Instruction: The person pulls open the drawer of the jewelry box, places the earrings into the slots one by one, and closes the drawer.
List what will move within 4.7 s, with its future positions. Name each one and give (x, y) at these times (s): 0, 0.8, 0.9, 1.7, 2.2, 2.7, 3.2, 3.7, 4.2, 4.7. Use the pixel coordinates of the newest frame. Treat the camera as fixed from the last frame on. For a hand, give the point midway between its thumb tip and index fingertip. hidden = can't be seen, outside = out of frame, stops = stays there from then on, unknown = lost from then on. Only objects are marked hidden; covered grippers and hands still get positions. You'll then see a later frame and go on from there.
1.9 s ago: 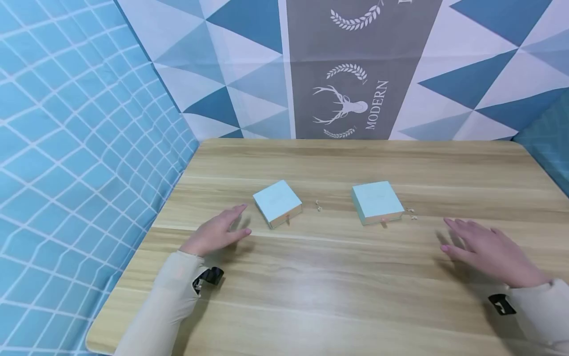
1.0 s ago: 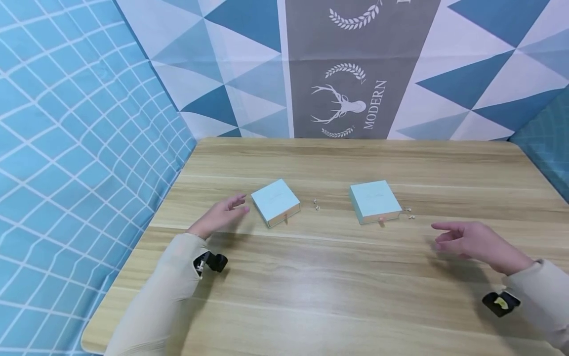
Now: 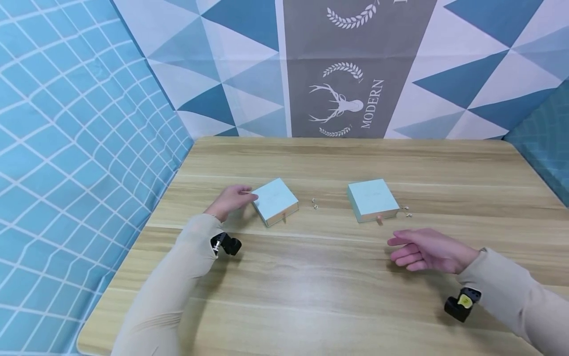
right hand: (386, 242) (340, 237) (332, 234) (298, 232) (283, 224) (277, 222) stops

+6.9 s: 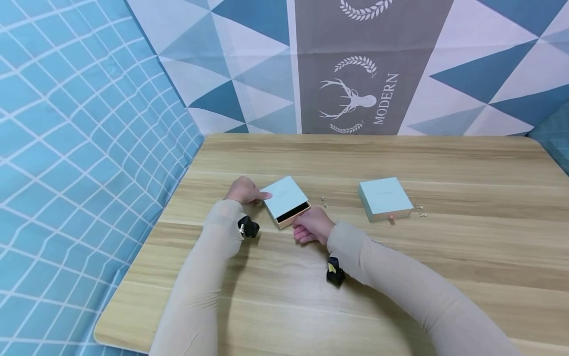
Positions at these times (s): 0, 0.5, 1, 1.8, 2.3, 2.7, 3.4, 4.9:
right hand: (288, 228) (289, 230) (291, 234) (293, 237) (296, 238) (295, 239) (298, 239) (302, 245)

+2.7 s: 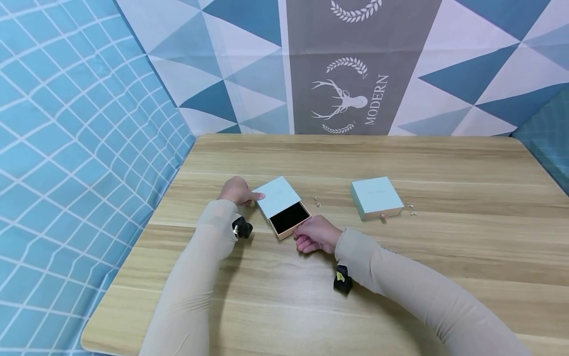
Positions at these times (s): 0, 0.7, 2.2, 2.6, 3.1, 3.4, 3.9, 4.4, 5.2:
right hand: (288, 239) (291, 239) (295, 245) (296, 246) (303, 249) (318, 233) (321, 199) (321, 194) (317, 208)

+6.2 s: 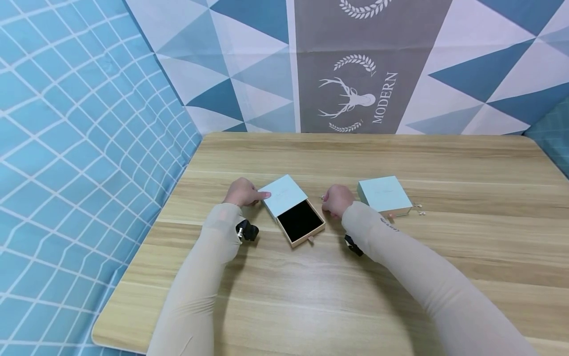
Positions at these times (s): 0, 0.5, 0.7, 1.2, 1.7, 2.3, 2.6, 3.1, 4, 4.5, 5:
small pearl earring: (324, 206) (324, 206) (324, 206) (322, 200) (322, 202) (319, 205) (318, 207) (312, 215) (305, 218) stops
right hand: (322, 210) (322, 210) (322, 210) (319, 200) (318, 202) (315, 205) (316, 210) (311, 215) (303, 219) stops

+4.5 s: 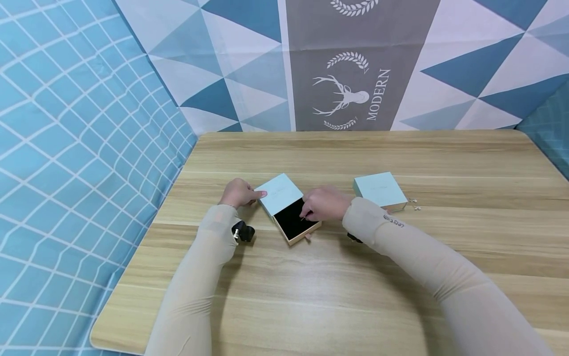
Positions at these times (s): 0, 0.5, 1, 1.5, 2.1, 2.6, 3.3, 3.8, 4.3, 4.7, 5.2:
right hand: (299, 220) (299, 222) (298, 221) (299, 220) (299, 222) (300, 222) (301, 209) (313, 185) (314, 193) stops

